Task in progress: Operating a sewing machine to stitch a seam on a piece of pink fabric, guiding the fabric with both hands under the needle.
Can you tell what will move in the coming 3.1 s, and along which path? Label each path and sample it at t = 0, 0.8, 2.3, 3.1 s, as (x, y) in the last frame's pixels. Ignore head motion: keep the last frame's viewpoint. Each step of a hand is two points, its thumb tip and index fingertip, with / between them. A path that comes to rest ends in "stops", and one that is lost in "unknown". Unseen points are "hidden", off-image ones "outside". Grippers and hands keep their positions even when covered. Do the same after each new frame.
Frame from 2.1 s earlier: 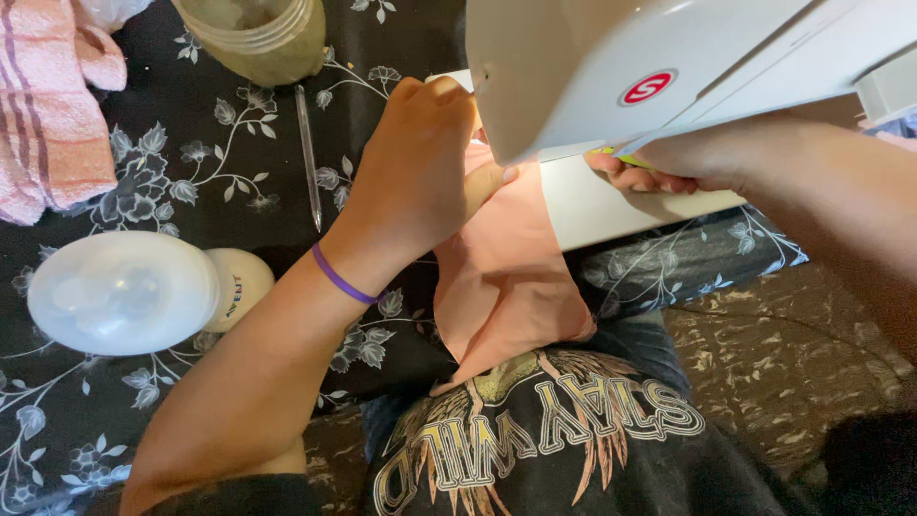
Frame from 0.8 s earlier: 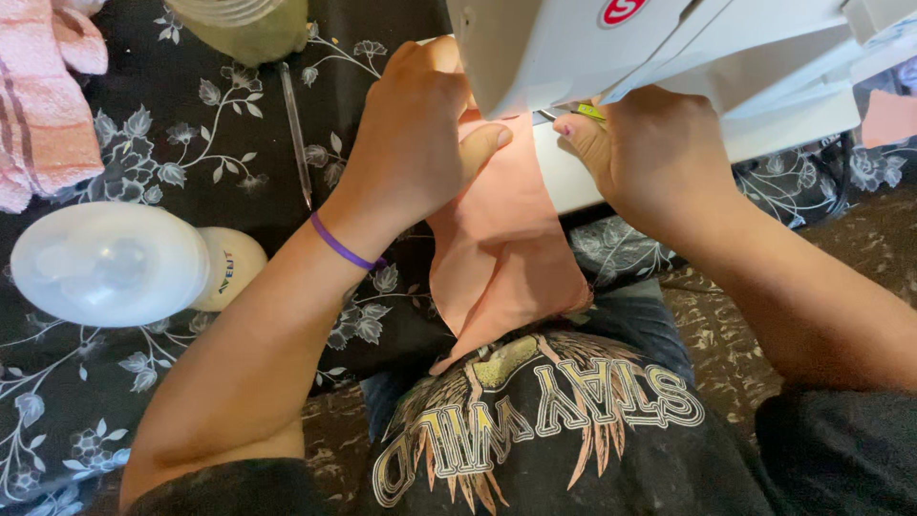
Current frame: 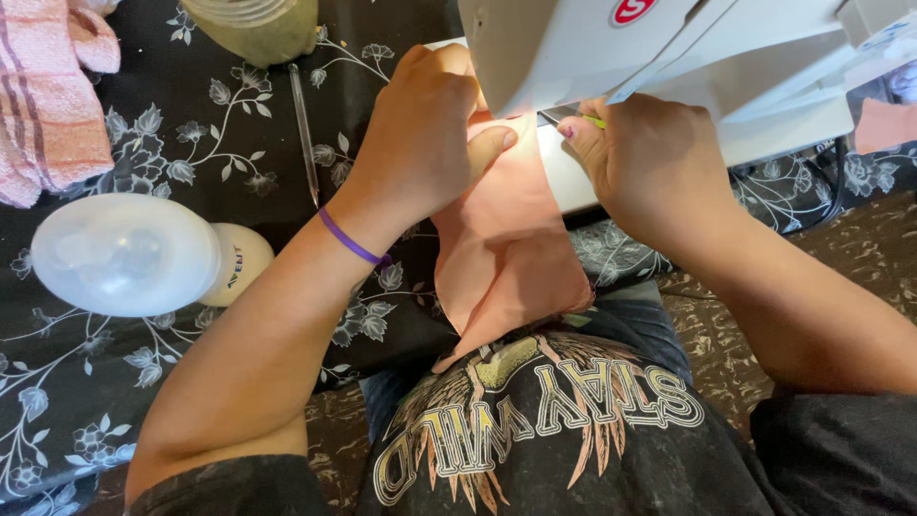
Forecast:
pink fabric piece: (504, 229) (504, 229) (532, 226) (552, 228)
yellow thread snips: (587, 120) (593, 108) (650, 222) (650, 222)
left hand: (510, 142)/(467, 128) (517, 140)/(463, 138) (491, 222)/(505, 166) (543, 152)/(527, 163)
right hand: (567, 124)/(602, 149) (561, 114)/(588, 137) (612, 99)/(598, 101) (604, 99)/(592, 100)

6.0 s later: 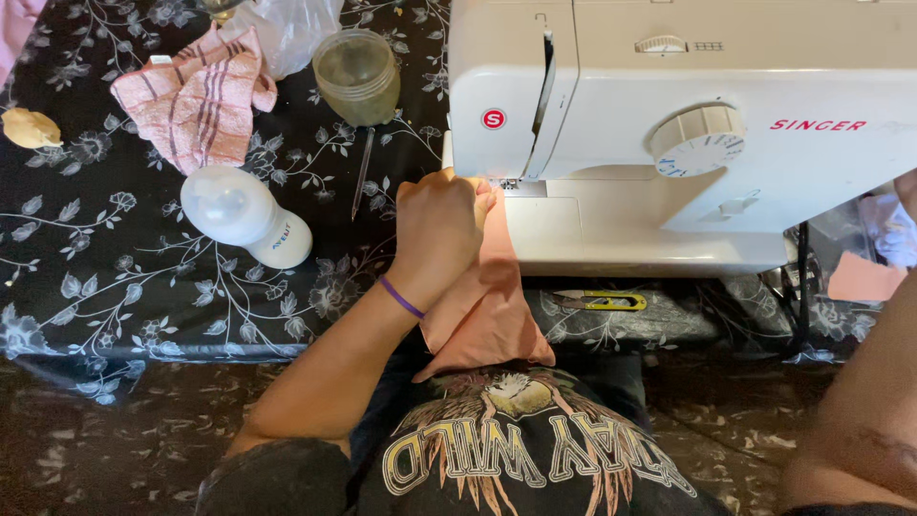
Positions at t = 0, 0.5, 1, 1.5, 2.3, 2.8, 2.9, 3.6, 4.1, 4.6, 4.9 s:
pink fabric piece: (487, 290) (486, 292) (482, 291) (469, 301) (449, 314) (432, 305) (428, 302) (411, 271) (412, 269) (414, 281) (411, 287)
yellow thread snips: (602, 300) (602, 300) (602, 300) (602, 300) (580, 299) (533, 282) (523, 272) (473, 225) (477, 232) (477, 235) (487, 251)
left hand: (492, 201)/(477, 206) (490, 205)/(473, 211) (487, 205)/(473, 220) (464, 229)/(457, 227) (462, 253)/(444, 249) (432, 240)/(431, 245) (430, 238)/(435, 236) (433, 198)/(439, 204) (427, 212)/(435, 214) (430, 221)/(441, 224) (431, 234)/(436, 235)

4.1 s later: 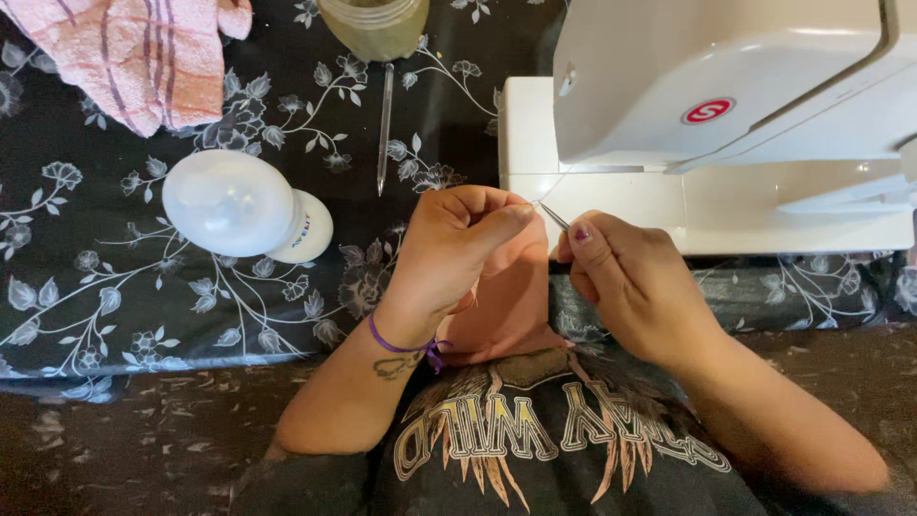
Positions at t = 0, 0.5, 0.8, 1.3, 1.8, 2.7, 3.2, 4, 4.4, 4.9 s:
pink fabric piece: (509, 297) (508, 309) (503, 314) (545, 357) (566, 305) (562, 268) (552, 273) (555, 265) stops
yellow thread snips: (562, 224) (552, 223) (562, 241) (636, 308) (638, 305) stops
left hand: (529, 220)/(533, 218) (530, 230)/(540, 230) (528, 247)/(531, 244) (590, 295)/(599, 287) (600, 215)/(602, 201) (575, 151)/(551, 171) (574, 164)/(553, 163) (555, 156)/(547, 160) (544, 132)/(543, 143) (557, 165)/(539, 163)
right hand: (582, 215)/(583, 288) (571, 219)/(568, 277) (580, 246)/(565, 272) (610, 311)/(613, 282) (625, 226)/(637, 239) (615, 156)/(643, 194) (613, 156)/(638, 175) (633, 163)/(684, 103) (618, 159)/(635, 157) (623, 170)/(664, 144)

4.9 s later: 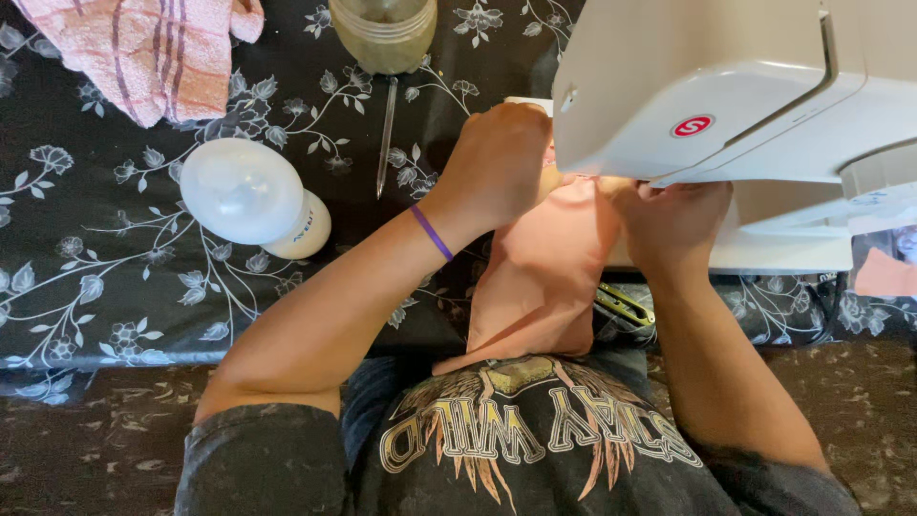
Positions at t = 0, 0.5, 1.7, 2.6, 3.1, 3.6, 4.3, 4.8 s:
pink fabric piece: (542, 267) (544, 267) (547, 267) (550, 265) (548, 265) (533, 244) (557, 282) (570, 303)
left hand: (552, 172)/(536, 170) (552, 170)/(539, 171) (544, 154)/(541, 158) (536, 148)/(545, 155) (534, 147)/(541, 151) (515, 104)/(519, 112) (562, 240)/(584, 198) (586, 245)/(586, 226)
right hand: (609, 182)/(646, 161) (624, 190)/(657, 176) (608, 176)/(616, 171) (619, 175)/(632, 169) (632, 175)/(651, 199) (605, 169)/(630, 179) (682, 131)/(670, 134) (677, 112)/(666, 119)

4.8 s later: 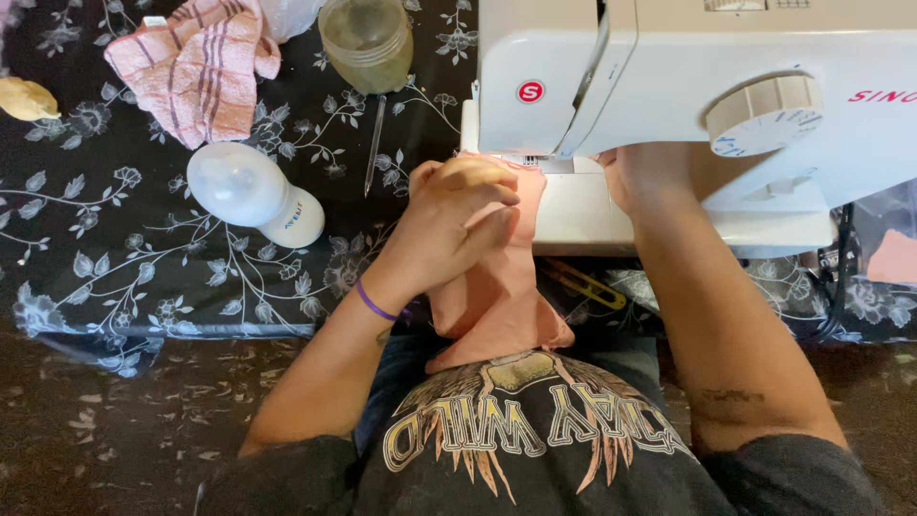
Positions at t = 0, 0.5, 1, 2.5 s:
pink fabric piece: (502, 272) (494, 267) (497, 303) (518, 360)
left hand: (510, 218)/(514, 203) (461, 162)/(456, 149) (466, 231)/(470, 226) (486, 312)/(494, 306)
right hand: (621, 102)/(614, 109) (596, 116)/(590, 128) (583, 214)/(588, 188) (567, 314)/(562, 286)

